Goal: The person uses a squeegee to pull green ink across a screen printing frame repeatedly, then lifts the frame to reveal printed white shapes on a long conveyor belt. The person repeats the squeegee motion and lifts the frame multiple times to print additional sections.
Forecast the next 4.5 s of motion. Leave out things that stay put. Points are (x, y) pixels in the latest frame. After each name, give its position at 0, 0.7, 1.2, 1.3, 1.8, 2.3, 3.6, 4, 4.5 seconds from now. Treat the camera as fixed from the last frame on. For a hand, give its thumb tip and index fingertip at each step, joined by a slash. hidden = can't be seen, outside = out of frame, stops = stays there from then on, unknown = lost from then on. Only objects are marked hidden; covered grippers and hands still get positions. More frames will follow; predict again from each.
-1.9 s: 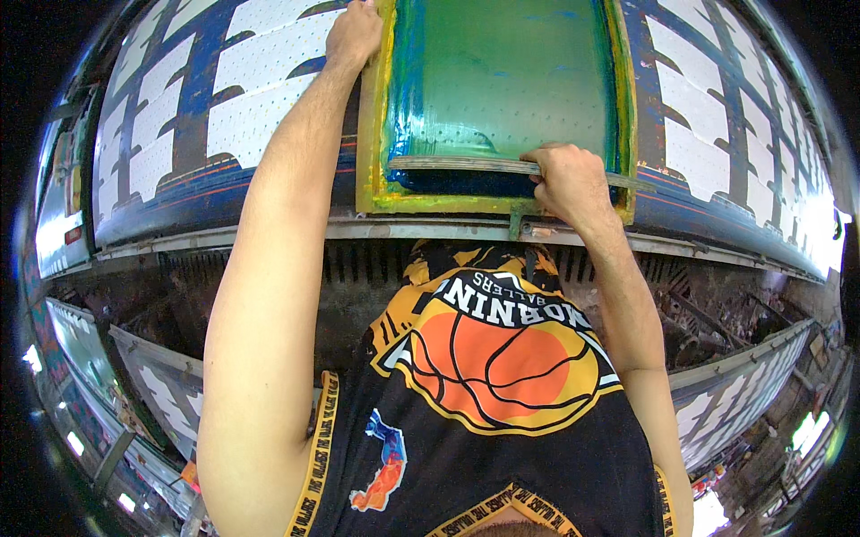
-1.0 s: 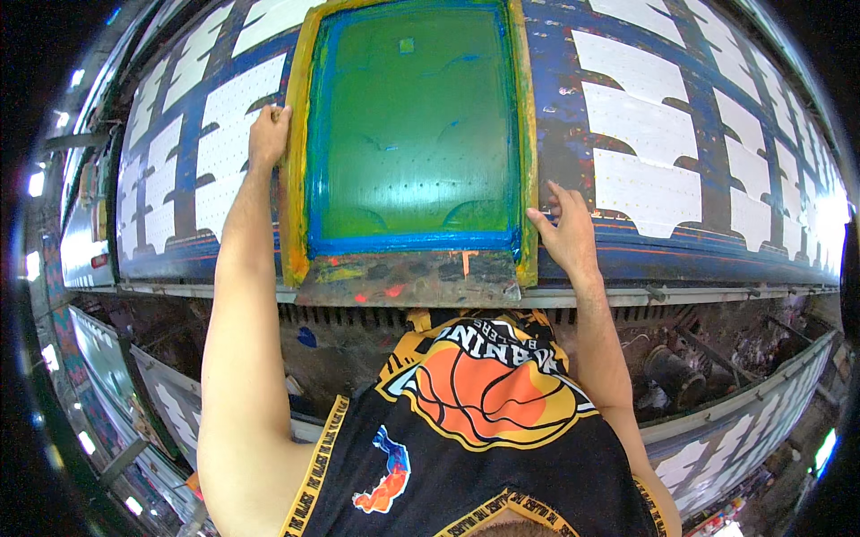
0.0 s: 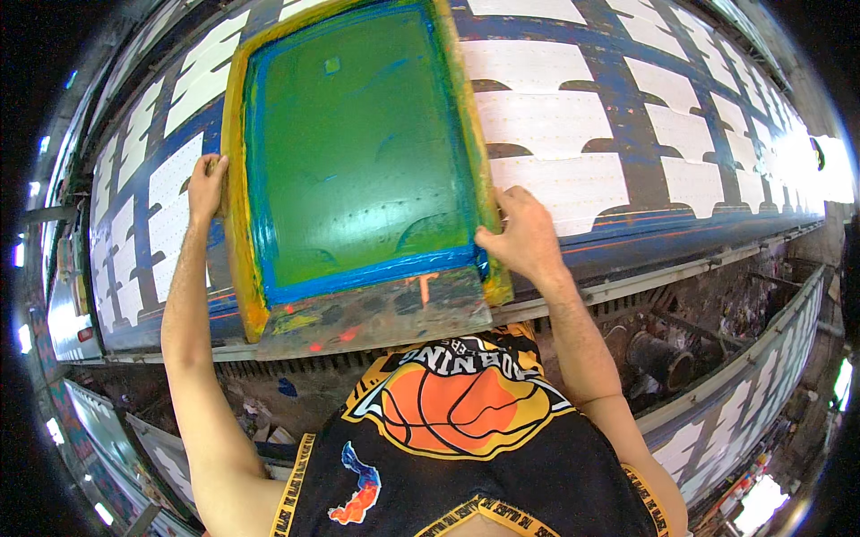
yellow-edged green printing screen: (360, 148) (540, 128) (513, 139) (514, 145) (525, 146) (531, 151) (534, 147) (529, 160) (524, 146)
paint-stained wooden squeegee: (376, 315) (572, 284) (568, 285) (568, 285) (560, 271) (560, 263) (499, 17) (515, 72) (560, 258)
left hand: (224, 159)/(217, 157) (388, 117)/(368, 112) (396, 119)/(373, 116) (398, 118)/(373, 115) (412, 112)/(394, 111) (425, 107)/(404, 105) (397, 118)/(394, 131) (393, 112)/(389, 122) (407, 99)/(399, 108)
right hand: (484, 230)/(494, 199) (639, 219)/(641, 190) (641, 213)/(649, 190) (637, 227)/(640, 207) (588, 276)/(570, 256) (605, 271)/(580, 248) (513, 21)/(515, 13) (535, 72)/(531, 66) (582, 263)/(564, 246)

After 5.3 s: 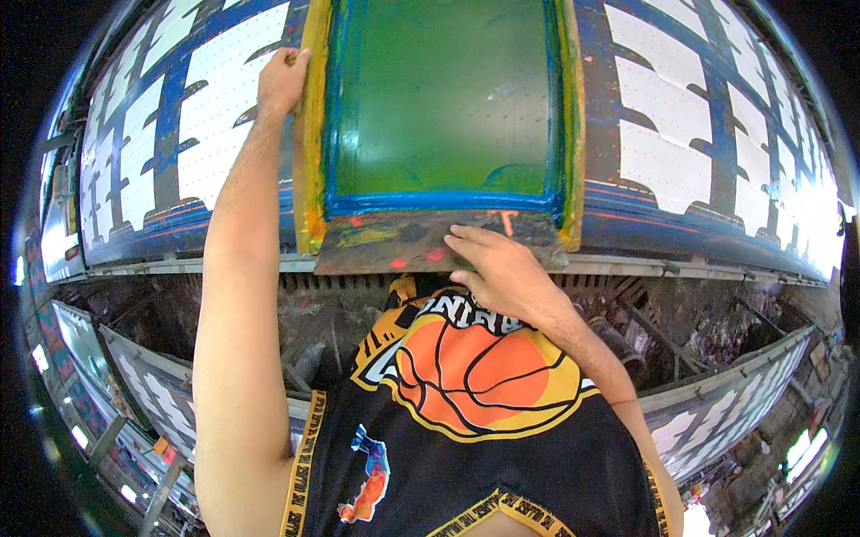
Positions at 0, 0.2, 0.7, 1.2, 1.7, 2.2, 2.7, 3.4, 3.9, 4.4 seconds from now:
yellow-edged green printing screen: (443, 87) (438, 83) (446, 74) (455, 68) (629, 86) (669, 116) (631, 124) (649, 133) (658, 132) (650, 125)
paint-stained wooden squeegee: (441, 242) (444, 241) (443, 241) (447, 246) (642, 241) (670, 252) (673, 253) (670, 241) (663, 223) (661, 64)
left hand: (307, 50)/(295, 53) (301, 54)/(288, 59) (301, 57)/(290, 62) (291, 59)/(283, 63) (482, 16)/(456, 11) (561, 49)/(542, 41) (563, 47)/(536, 45) (583, 52)/(567, 42) (588, 52)/(571, 43) (571, 50)/(555, 48)
right hand: (460, 264)/(460, 238) (565, 207)/(570, 207) (559, 191)/(578, 156) (578, 195)/(595, 154) (699, 201)/(706, 177) (710, 223)/(717, 200) (687, 278)/(689, 253) (692, 250)/(680, 228) (680, 238)/(673, 213) (668, 73)/(663, 62)

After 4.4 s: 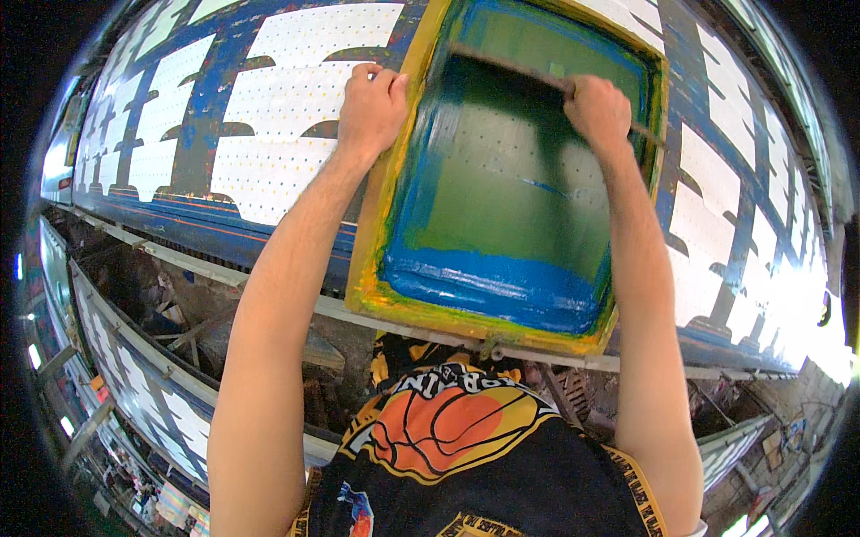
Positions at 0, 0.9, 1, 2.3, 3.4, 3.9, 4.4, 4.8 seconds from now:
yellow-edged green printing screen: (517, 168) (521, 181) (521, 182) (520, 163) (547, 158) (665, 201) (700, 240) (694, 238)
paint-stained wooden squeegee: (558, 89) (560, 66) (562, 77) (496, 334) (500, 345) (644, 359) (679, 369) (670, 365)
left hand: (403, 79)/(395, 77) (400, 81)/(390, 80) (400, 79)/(391, 77) (401, 72)/(386, 70) (381, 75)/(366, 76) (557, 88)/(532, 77) (651, 167)/(634, 155) (639, 165)/(622, 158)
right hand: (571, 102)/(569, 87) (569, 66)/(574, 57) (569, 78)/(574, 68) (502, 359)/(512, 320) (616, 301)/(642, 267) (691, 308)/(706, 282) (707, 324)/(719, 304) (703, 323)/(716, 303)

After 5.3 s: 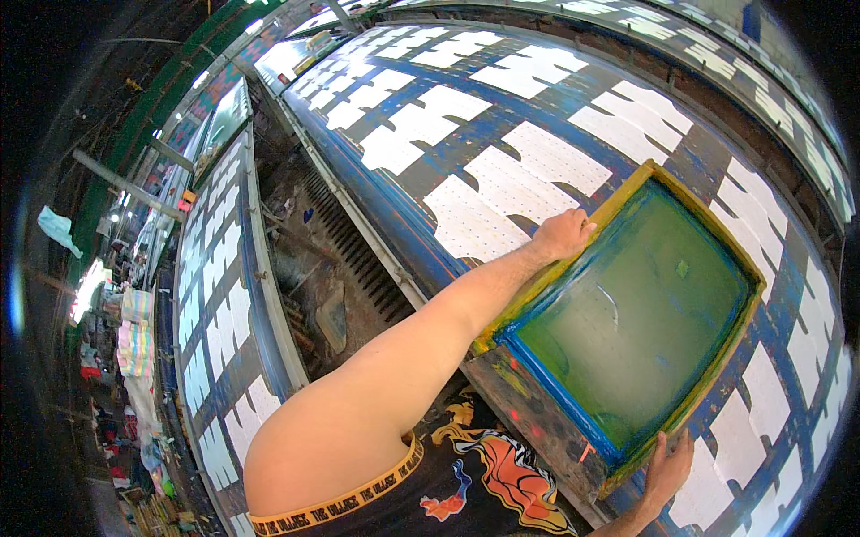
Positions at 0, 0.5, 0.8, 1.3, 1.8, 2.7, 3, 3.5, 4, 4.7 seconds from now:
paint-stained wooden squeegee: (537, 419) (537, 419) (537, 419) (537, 419) (537, 419) (537, 419) (537, 419) (537, 419) (531, 403) (544, 399)
right hand: (661, 439)/(685, 432) (637, 434)/(652, 425) (602, 436)/(616, 423) (568, 436)/(577, 421) (573, 448)/(578, 445) (511, 449)/(516, 408) (549, 450)/(561, 429) (520, 450)/(536, 418) (546, 444)/(547, 423) (564, 439)/(570, 411)

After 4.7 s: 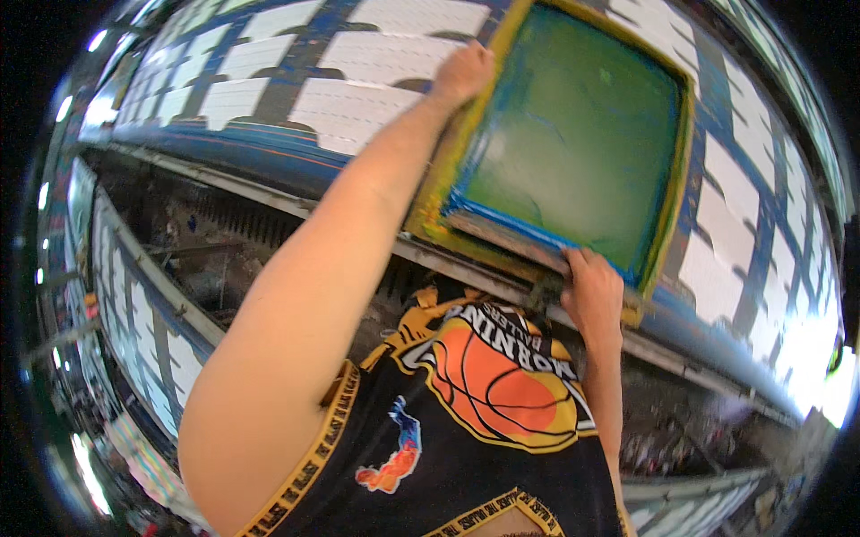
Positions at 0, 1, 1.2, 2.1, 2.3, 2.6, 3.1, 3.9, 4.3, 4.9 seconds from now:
yellow-edged green printing screen: (574, 150) (597, 158) (597, 167) (583, 153) (580, 156) (576, 159) (577, 135) (581, 131) (582, 139) (591, 145)
paint-stained wooden squeegee: (537, 252) (570, 256) (573, 263) (627, 51) (629, 49) (621, 50) (581, 183) (543, 249) (539, 263) (547, 273)
left hand: (489, 51)/(479, 57) (520, 55)/(511, 61) (525, 58)/(515, 62) (500, 64)/(487, 70) (496, 65)/(484, 70) (493, 64)/(482, 70) (505, 61)/(495, 69) (514, 67)/(499, 65) (504, 67)/(490, 63) (495, 65)/(481, 62)
right hand: (580, 285)/(572, 253) (606, 286)/(595, 252) (596, 287)/(592, 252) (635, 61)/(638, 56) (639, 55)/(644, 50) (633, 63)/(635, 57) (613, 190)/(615, 188) (583, 278)/(576, 256) (580, 301)/(588, 264) (640, 280)/(658, 256)

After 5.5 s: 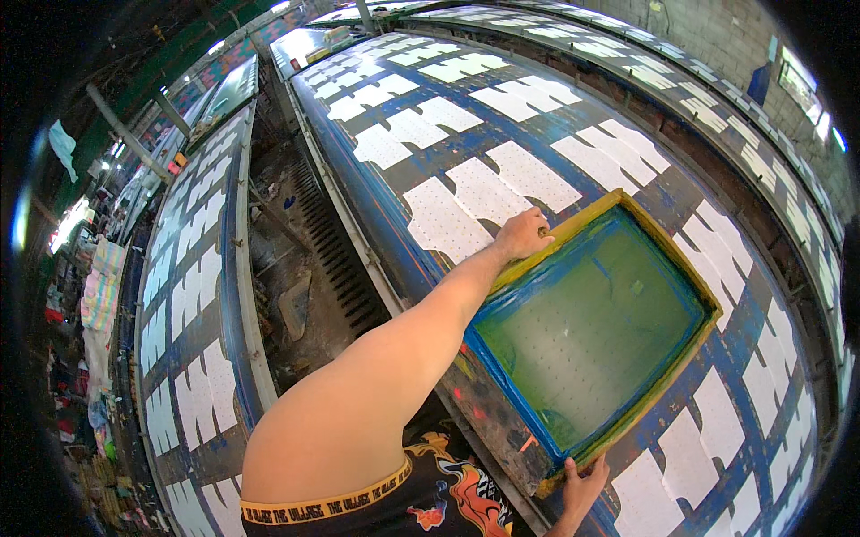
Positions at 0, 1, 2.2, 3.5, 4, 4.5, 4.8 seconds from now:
paint-stained wooden squeegee: (493, 419) (483, 412) (496, 415) (498, 397) stops
left hand: (552, 241)/(545, 232) (551, 241)/(542, 233) (554, 238)/(547, 232) (417, 372)/(422, 378) (421, 359)/(424, 360) (373, 338)/(372, 347) (336, 321)/(341, 336)
right hand: (569, 463)/(605, 450) (571, 468)/(597, 454) (576, 462)/(603, 450) (582, 447)/(610, 436) (582, 449)/(605, 430) (442, 415)/(427, 395) (405, 395)/(383, 372)

